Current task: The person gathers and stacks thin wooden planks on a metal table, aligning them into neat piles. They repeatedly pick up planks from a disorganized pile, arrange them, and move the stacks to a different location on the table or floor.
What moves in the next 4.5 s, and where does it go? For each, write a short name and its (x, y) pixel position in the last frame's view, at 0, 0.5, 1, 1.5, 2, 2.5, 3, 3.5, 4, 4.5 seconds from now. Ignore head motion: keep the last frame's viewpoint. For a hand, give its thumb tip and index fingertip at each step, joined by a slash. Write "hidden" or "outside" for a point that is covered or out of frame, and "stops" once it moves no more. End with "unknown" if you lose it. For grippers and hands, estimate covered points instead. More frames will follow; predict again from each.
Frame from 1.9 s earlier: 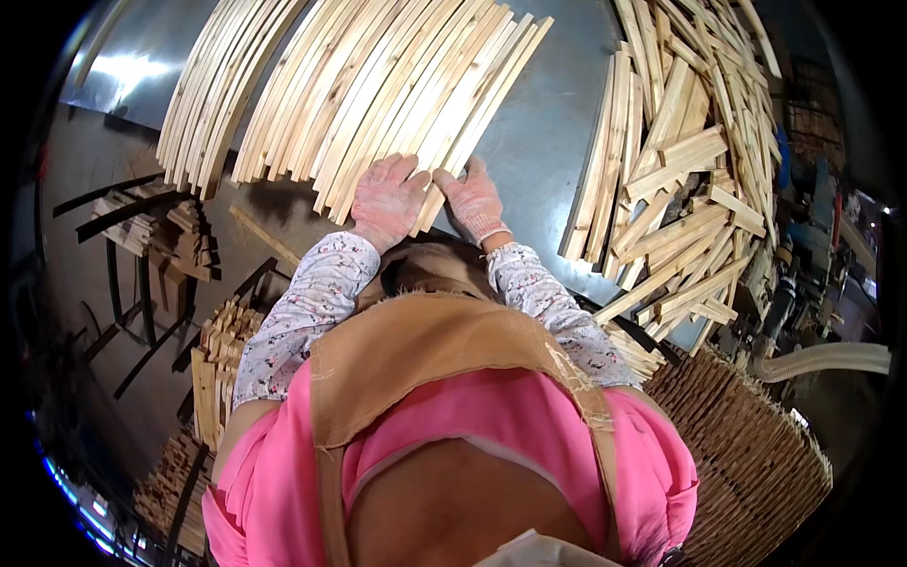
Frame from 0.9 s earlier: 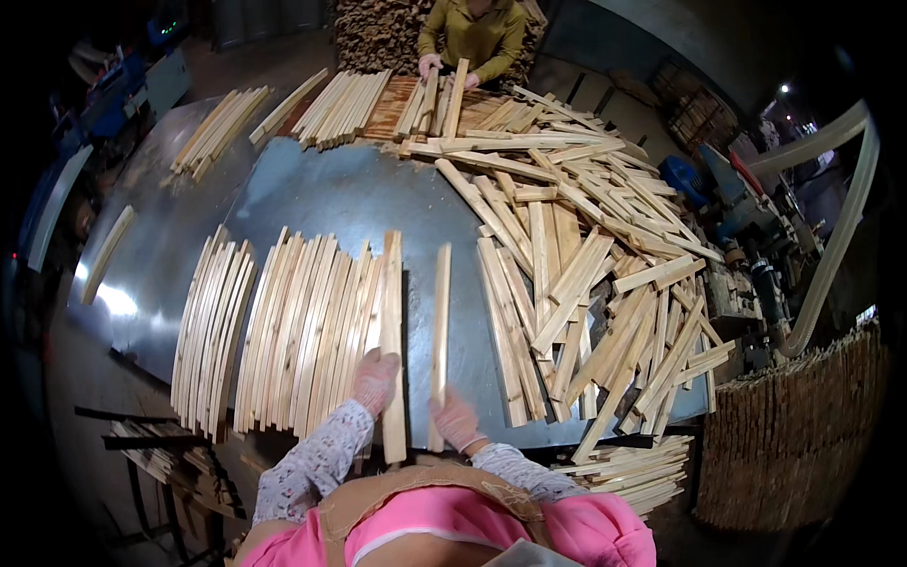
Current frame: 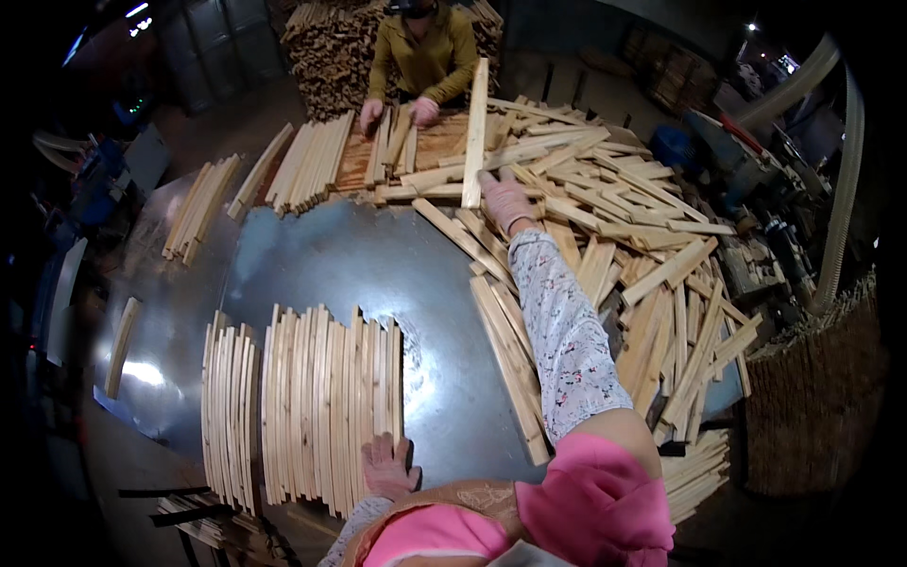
wide batch of aligned wooden planks: (332, 408) (332, 408) (352, 418) (376, 439) (367, 406) (311, 357) (279, 422) (315, 451) (308, 436) (309, 390)
left hand: (417, 470)/(401, 441) (419, 465)/(406, 440) (290, 431)/(262, 416) (322, 459)/(322, 459) (320, 394)/(304, 382) (278, 353)/(270, 328) (235, 388)/(242, 362) (301, 449)/(296, 428) (302, 457)/(297, 445) (306, 436)/(292, 424)
right hand: (486, 176)/(498, 174) (535, 289)/(541, 280) (453, 418)/(462, 405) (441, 400)/(464, 388) (409, 359)/(432, 334) (414, 304)/(426, 280) (417, 363)/(426, 332) (451, 446)/(452, 417) (425, 418)/(445, 408) (354, 319)/(362, 305)

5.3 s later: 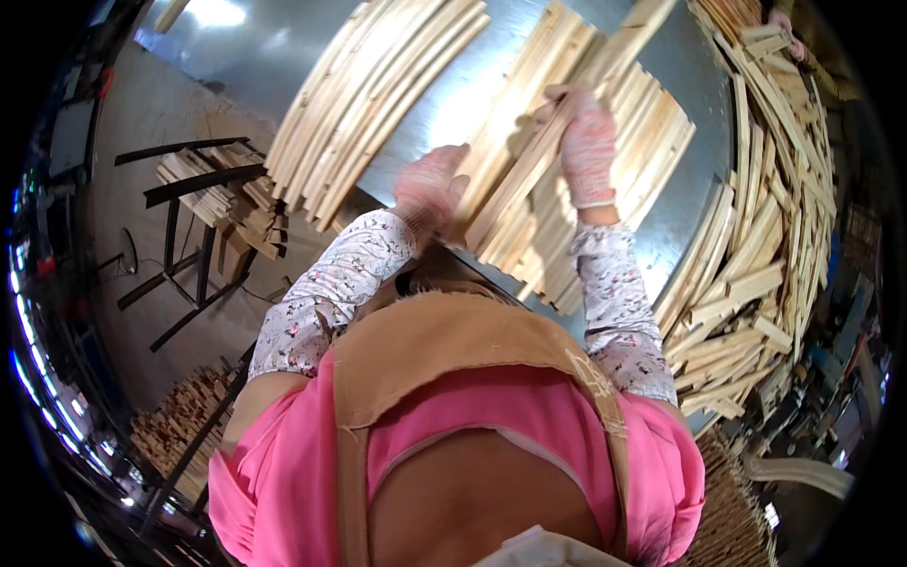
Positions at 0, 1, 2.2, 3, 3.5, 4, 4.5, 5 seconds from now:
narrow batch of aligned wooden planks: (361, 102) (287, 96) (190, 203) (195, 197) stops
long thin wooden plank: (560, 128) hidden hidden (451, 100) stops
small bunch of wooden planks: hidden hidden hidden hidden (506, 310) (506, 310) (506, 310) (550, 294)
left hand: (464, 176)/(459, 148) (271, 112)/(251, 86) (205, 226)/(208, 239) (223, 226)/(226, 227) (335, 124)/(344, 97) (524, 348)/(563, 352) (591, 341)/(621, 344) (599, 352)/(626, 348)
right hand: (562, 92)/(551, 96) (331, 78)/(352, 57) (196, 212)/(198, 195) (339, 256)/(367, 259) (379, 287)/(383, 288) (430, 313)/(437, 321) (482, 276)/(473, 282) (544, 297)/(552, 304)

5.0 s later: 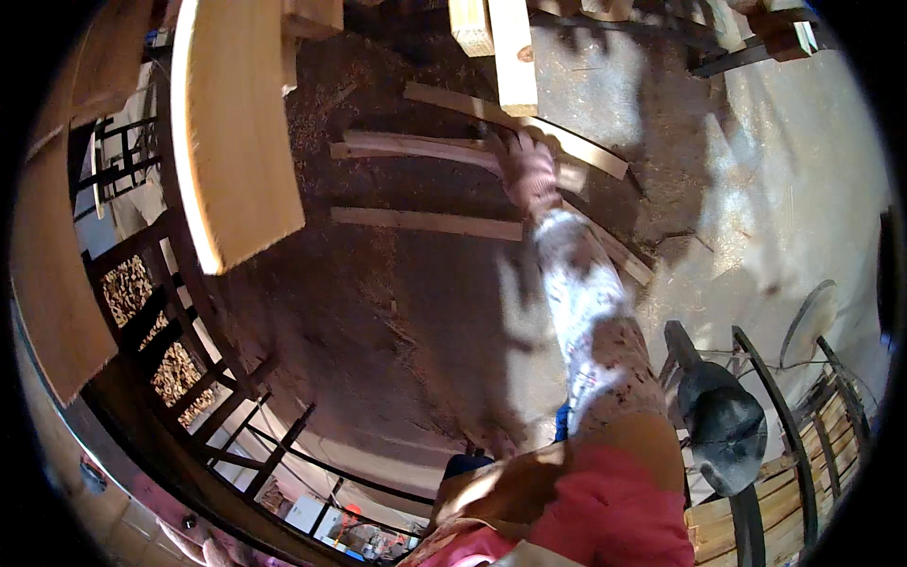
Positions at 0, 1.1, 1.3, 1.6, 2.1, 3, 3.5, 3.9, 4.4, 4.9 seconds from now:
wide batch of aligned wooden planks: (286, 521) (286, 521) (286, 521) (286, 521) (286, 521) (286, 521) (286, 521) (340, 542) stops
long thin wooden plank: outside outside outside outside outside outside (349, 553) (372, 561) outside outside
small bunch of wooden planks: (489, 159) (511, 234) (491, 240) (437, 248) (451, 283) hidden (198, 467) (285, 525) (230, 522) (244, 510)
left hand: (246, 554)/(181, 494) (236, 566)/(171, 513) outside/(176, 526) outside/(177, 534) outside/(208, 520) outside/(208, 542) (374, 561)/(370, 552) outside/(398, 564) outside/(291, 537) (277, 515)/(282, 502)
right hand: (503, 167)/(500, 140) (565, 257)/(580, 222) (553, 275)/(564, 246) (477, 277)/(483, 244) (488, 287)/(497, 267) unknown

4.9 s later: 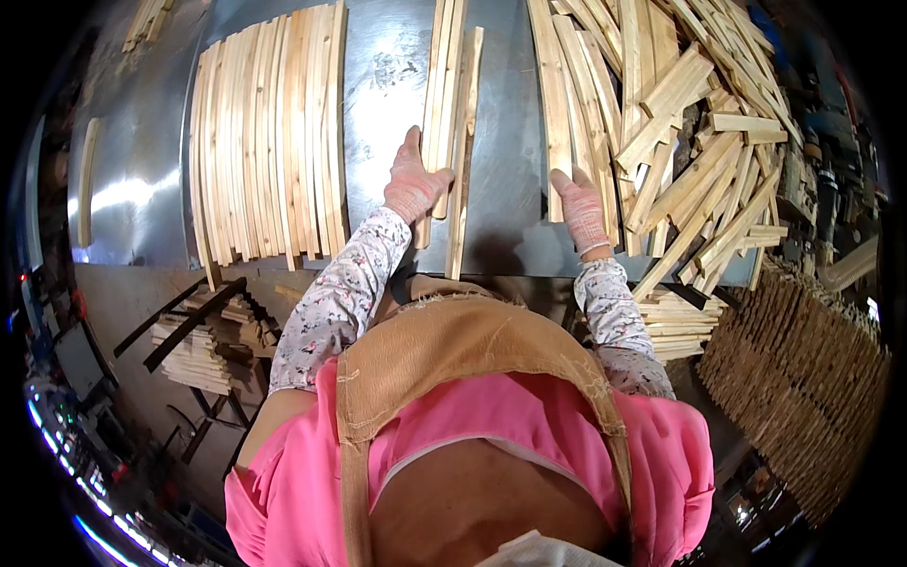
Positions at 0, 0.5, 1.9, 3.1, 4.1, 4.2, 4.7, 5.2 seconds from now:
small bunch of wooden planks: (445, 120) (400, 124) (371, 106) (371, 106) hidden hidden hidden hidden
knotty wooden plank: (463, 156) (463, 156) (603, 90) hidden hidden hidden hidden hidden
pair of pale wooden planks: hidden hidden hidden (595, 131) (373, 132) stops
reddish wooden plank: hidden hidden hidden (610, 121) (559, 129) (557, 131) (599, 76) hidden
left hand: (445, 168)/(409, 132) (389, 169)/(402, 163) (368, 229)/(355, 189) (617, 160)/(595, 152) (460, 194)/(455, 174) (472, 206)/(468, 188) (495, 219)/(493, 210) (496, 211)/(489, 200)
right hand: (555, 174)/(564, 164) (415, 195)/(425, 164) (596, 148)/(592, 131) (620, 187)/(607, 170) (572, 183)/(552, 183) (570, 186)/(551, 186) (612, 149)/(602, 143) (601, 96)/(624, 78)

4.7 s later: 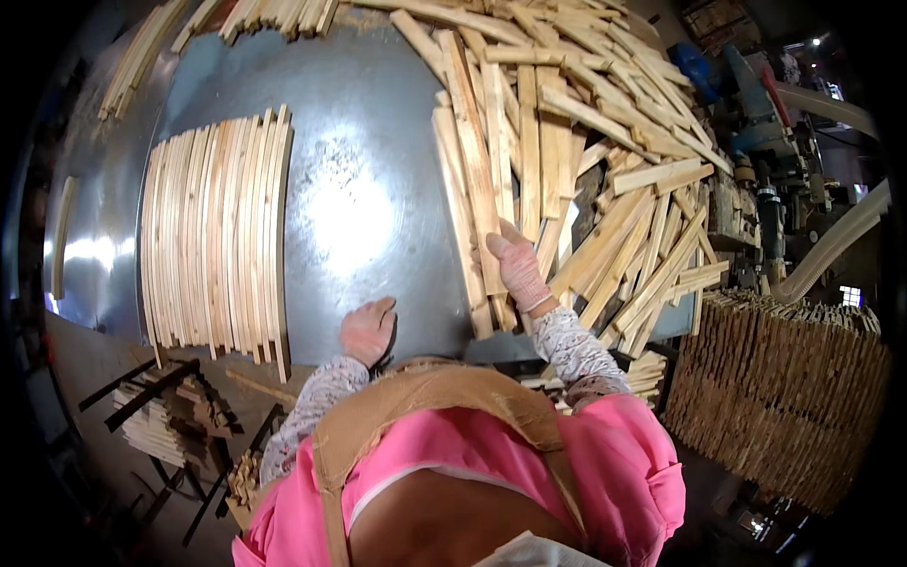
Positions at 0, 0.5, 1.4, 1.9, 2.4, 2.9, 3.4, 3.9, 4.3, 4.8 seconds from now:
two thin wooden planks: (499, 149) (495, 137) (450, 204) (290, 227) (281, 253) (281, 253) hidden hidden hidden hidden
flat wooden plank: hidden hidden (572, 157) (563, 138) (379, 236) (294, 238) (291, 251) hidden hidden hidden
flat wooden plank: hidden (459, 224) (459, 224) (459, 224) (444, 230) (307, 264) (302, 272) hidden hidden hidden
thin pale wooden plank: hidden hidden hidden hidden (469, 224) (469, 224) (414, 244) (311, 245) (304, 241) hidden
knotty wooden plank: hidden hidden hidden hidden hidden (473, 236) (473, 236) (459, 207) (378, 210) (381, 191)
pale wooden plank: hidden hidden hidden hidden hidden hidden (462, 240) (462, 240) (462, 240) (437, 234)
left hand: (390, 314)/(390, 305) (390, 306)/(387, 296) (441, 244)/(421, 220) (292, 309)/(257, 282) (391, 266)/(383, 269) (311, 326)/(294, 298) (425, 267)/(417, 260) (321, 282)/(294, 245) (339, 271)/(336, 255) (347, 205)/(341, 197)
right hand: (492, 235)/(484, 229) (486, 181)/(512, 158) (455, 259)/(464, 237) (545, 164)/(565, 150) (432, 276)/(434, 266) (391, 291)/(402, 260) (444, 281)/(451, 263) (487, 286)/(502, 271) (481, 235)/(501, 211) (420, 257)/(450, 221)

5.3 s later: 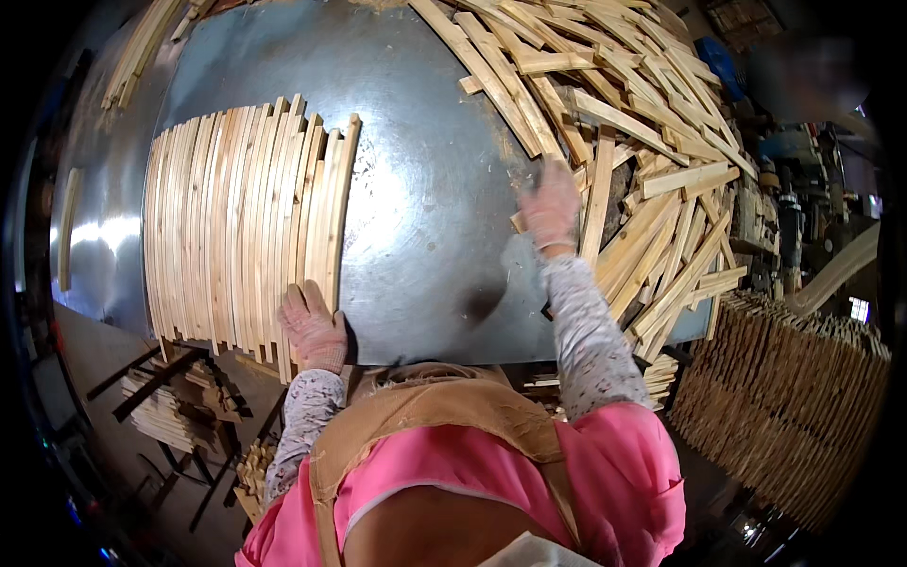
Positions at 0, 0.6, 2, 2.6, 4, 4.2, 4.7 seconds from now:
tan wooden plank: (507, 85) (464, 131) (423, 219) (409, 206) (397, 220) (390, 224) (331, 250)
tan wooden plank: hidden (525, 72) (436, 187) (399, 227) (383, 224) (380, 226) (314, 254)
pale flat wooden plank: hidden hidden (454, 97) (454, 97) (454, 97) (454, 97) (452, 222)
thin wooden plank: (598, 198) (598, 198) (598, 198) (598, 198) (581, 212) (455, 245) (314, 222)
left hand: (340, 310)/(313, 279) (462, 205)/(460, 198) (445, 243)/(447, 231) (418, 213)/(413, 197) (405, 237)/(396, 227) (410, 230)/(399, 218) (327, 237)/(333, 229)
right hand: (519, 191)/(537, 161) (546, 133)/(563, 122) (454, 287)/(463, 269) (452, 189)/(478, 167) (569, 223)/(586, 204) (449, 246)/(459, 228) (436, 269)/(470, 239)

